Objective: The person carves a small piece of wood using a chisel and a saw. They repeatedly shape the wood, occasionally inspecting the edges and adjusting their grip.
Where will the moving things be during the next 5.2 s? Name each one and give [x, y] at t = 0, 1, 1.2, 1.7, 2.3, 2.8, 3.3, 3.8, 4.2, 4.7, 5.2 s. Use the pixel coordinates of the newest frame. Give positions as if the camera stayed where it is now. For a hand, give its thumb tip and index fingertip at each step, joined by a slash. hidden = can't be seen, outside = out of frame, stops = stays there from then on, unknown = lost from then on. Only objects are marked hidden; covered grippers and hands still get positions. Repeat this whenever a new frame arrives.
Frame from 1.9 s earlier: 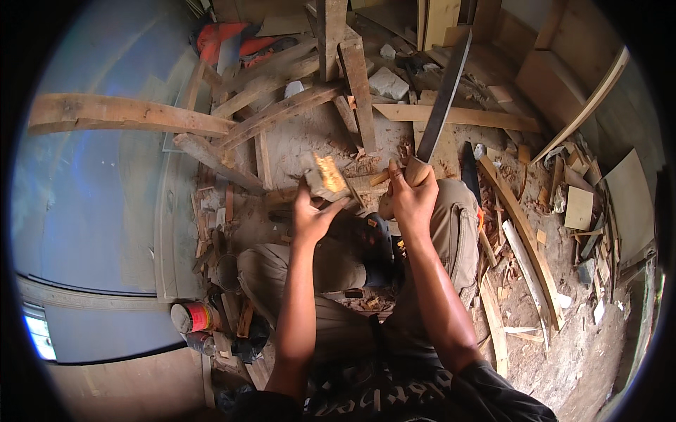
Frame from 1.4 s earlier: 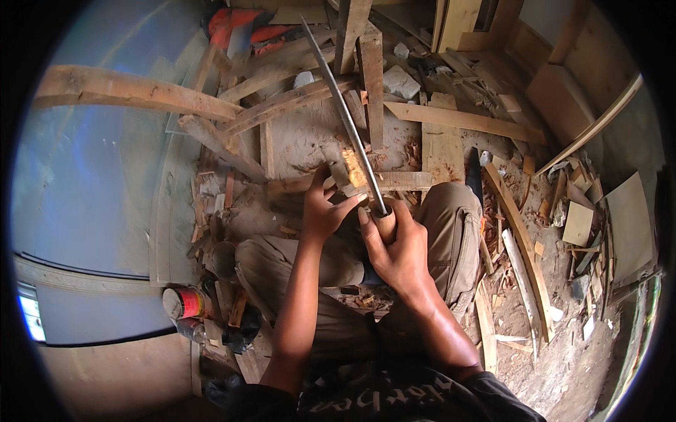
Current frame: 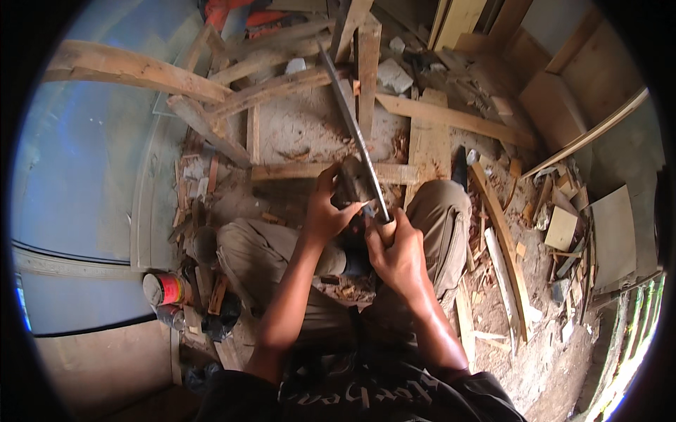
wooden beam with notched end: [354, 184] [351, 175] [355, 178] [364, 184] [356, 185] [345, 179] [321, 193] [305, 208] [293, 211] [287, 210] [287, 203]
machete with wooden handle: [362, 151] [357, 150] [364, 156] [375, 160] [360, 162] [348, 161] [332, 172] [319, 150] [341, 150] [293, 171] [321, 161]
left hand: [362, 200]/[340, 166] [358, 195]/[337, 158] [359, 199]/[337, 162] [285, 76]/[275, 35] [410, 52]/[417, 1] [318, 144]/[305, 139] [296, 195]/[291, 180] [278, 217]/[268, 199] [238, 229]/[230, 214] [239, 228]/[233, 213] [238, 212]/[228, 197]
right hand: [372, 229]/[383, 217] [363, 219]/[373, 217] [365, 226]/[371, 235] [381, 231]/[390, 224] [372, 231]/[385, 234] [357, 226]/[370, 232] [332, 242]/[341, 251] [304, 190]/[316, 203] [318, 183]/[330, 202] [278, 232]/[302, 224] [315, 208]/[336, 222]

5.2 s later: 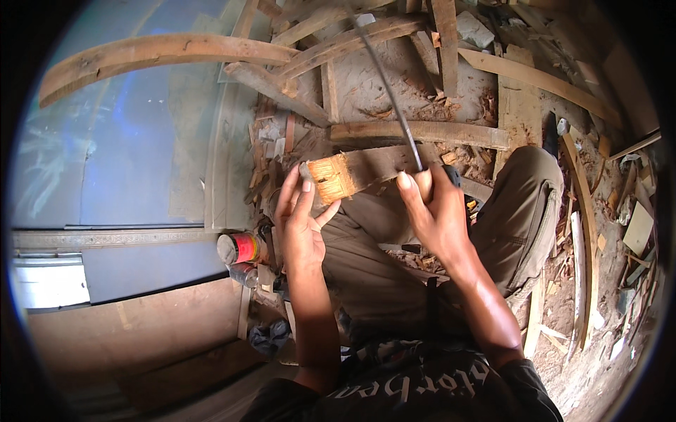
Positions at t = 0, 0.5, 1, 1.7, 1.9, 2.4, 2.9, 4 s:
wooden beam with notched end: [364, 169] [397, 171] [396, 175] [398, 177] [397, 178] [398, 176] [405, 182] [402, 186]
machete with wooden handle: [402, 121] [376, 160] [362, 182] [380, 172] [364, 189] [371, 168] [369, 189] [339, 199]
left hand: [307, 181]/[297, 164] [345, 191]/[340, 172] [346, 194]/[345, 181] [353, 198]/[350, 187] [349, 199]/[346, 191] [350, 196]/[349, 194] [351, 204]/[347, 197] [350, 216]/[349, 206]
right hand: [396, 177]/[420, 194] [393, 266]/[411, 231] [391, 249]/[408, 236] [399, 269]/[417, 242] [393, 255]/[410, 243] [393, 268]/[418, 245] [401, 258]/[422, 249] [397, 274]/[416, 258]

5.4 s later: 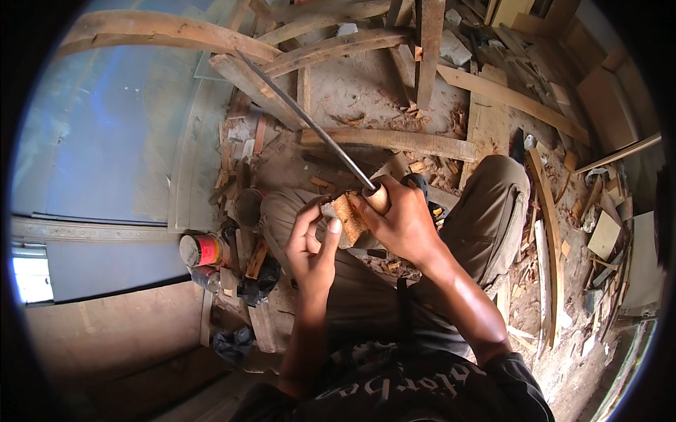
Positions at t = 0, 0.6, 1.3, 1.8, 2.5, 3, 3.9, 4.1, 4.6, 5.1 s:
wooden beam with notched end: [354, 211] [386, 197] [391, 224] [360, 184] [371, 165] [375, 168] [362, 179] [355, 179] [359, 180] [349, 175]
machete with wooden handle: [333, 146] [435, 112] [376, 154] [372, 146] [351, 166] [355, 162] [381, 195] [381, 200] [368, 215] [413, 156]
left hand: [335, 222]/[324, 200] [350, 219]/[341, 191] [374, 259]/[372, 211] [324, 202]/[309, 174] [318, 171]/[309, 154] [319, 178]/[313, 160] [316, 190]/[310, 171] [315, 189]/[312, 173] [313, 198]/[306, 183] [302, 187]/[292, 174]
right hand: [357, 203]/[372, 193] [408, 167]/[431, 167] [390, 199]/[393, 188] [383, 216]/[391, 202] [369, 243]/[382, 195] [381, 247]/[389, 200] [397, 243]/[390, 238] [402, 253]/[395, 251] [388, 264]/[390, 264] [404, 183]/[417, 195]

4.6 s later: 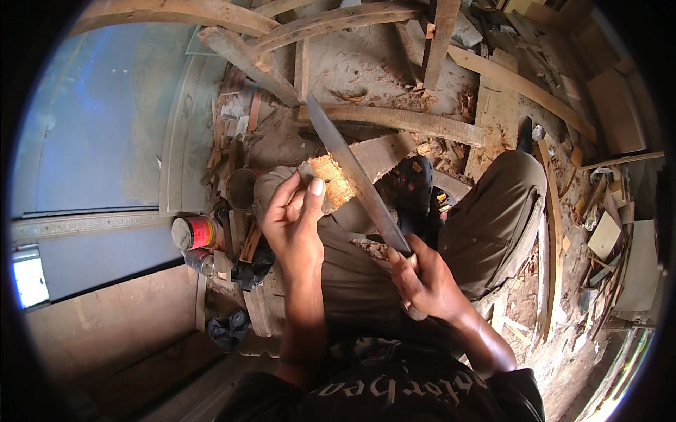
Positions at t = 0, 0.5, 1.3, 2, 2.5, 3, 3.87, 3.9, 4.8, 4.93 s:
wooden beam with notched end: [364, 166] [352, 159] [345, 148] [368, 117] [395, 113] [441, 66] hidden hidden hidden hidden
machete with wooden handle: [372, 203] [425, 139] [426, 163] [428, 160] [454, 154] [448, 186] stops
left hand: [312, 186]/[304, 168] [299, 172]/[288, 157] [267, 146]/[274, 112] [322, 82]/[313, 69] [364, 66]/[358, 49] [319, 102]/[327, 98] unknown
right hand: [393, 260]/[394, 258] [413, 170]/[426, 184] [415, 178]/[423, 189] [417, 181]/[430, 185] [423, 157]/[447, 146] [449, 52]/[474, 69] unknown

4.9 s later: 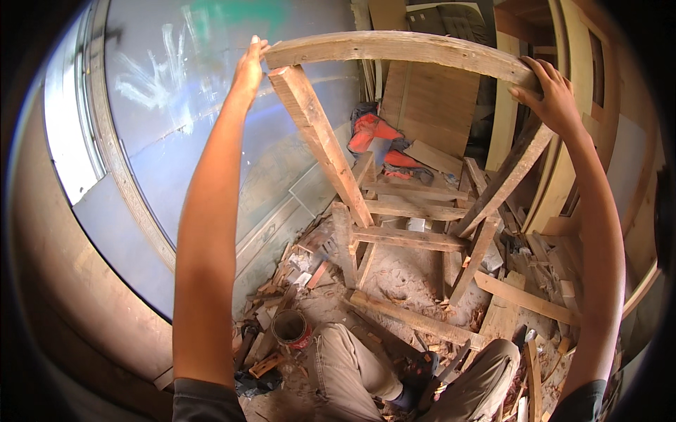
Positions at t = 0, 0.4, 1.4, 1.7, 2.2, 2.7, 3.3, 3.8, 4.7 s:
wooden beam with notched end: [404, 46] [401, 46] [430, 47] [430, 48] [418, 48] [427, 46] [422, 47] [422, 164] [432, 272]
left hand: [254, 33]/[269, 38] [249, 36]/[261, 46] [241, 47]/[249, 47] [245, 50]/[258, 51] [253, 43]/[270, 53] [248, 45]/[262, 48] [241, 37]/[259, 52] [333, 49]/[342, 61] [480, 199]/[463, 197]
right hand: [518, 87]/[527, 56] [523, 87]/[527, 55] [568, 80]/[550, 68] [567, 81]/[548, 66] [572, 83]/[551, 69] [572, 78]/[550, 70] [584, 77]/[560, 74] [548, 253]/[515, 250] [420, 299]/[428, 284]

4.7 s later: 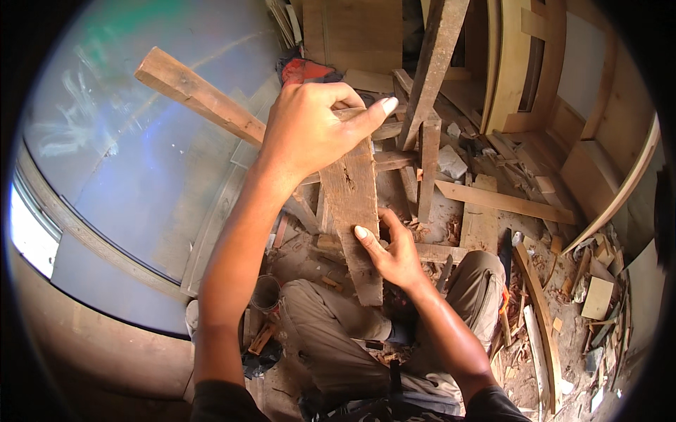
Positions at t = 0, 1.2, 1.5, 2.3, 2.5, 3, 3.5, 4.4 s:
wooden beam with notched end: [353, 200] [409, 218] [407, 235] [410, 260] [415, 261] [414, 254] [403, 260] [399, 259]
machete with wooden handle: [444, 276] [444, 276] [444, 276] [444, 292] [472, 290] [478, 290] stops
hand saw with orange handle: [505, 264] [504, 266] [502, 271] [502, 271] [502, 271] [502, 269] [515, 272] [448, 278]
left hand: [373, 100]/[357, 105] [373, 207]/[369, 206] [383, 226]/[376, 226] [395, 256]/[386, 256] [396, 258]/[387, 257] [433, 263]/[430, 239] [422, 270]/[424, 247] [436, 259]/[429, 245]
right hand: [356, 233]/[366, 213] [513, 239]/[509, 249] [468, 287]/[469, 294] [433, 308]/[434, 309] [460, 305]/[462, 307] [491, 302]/[498, 292] [514, 289]/[512, 294] [447, 310]/[451, 314]

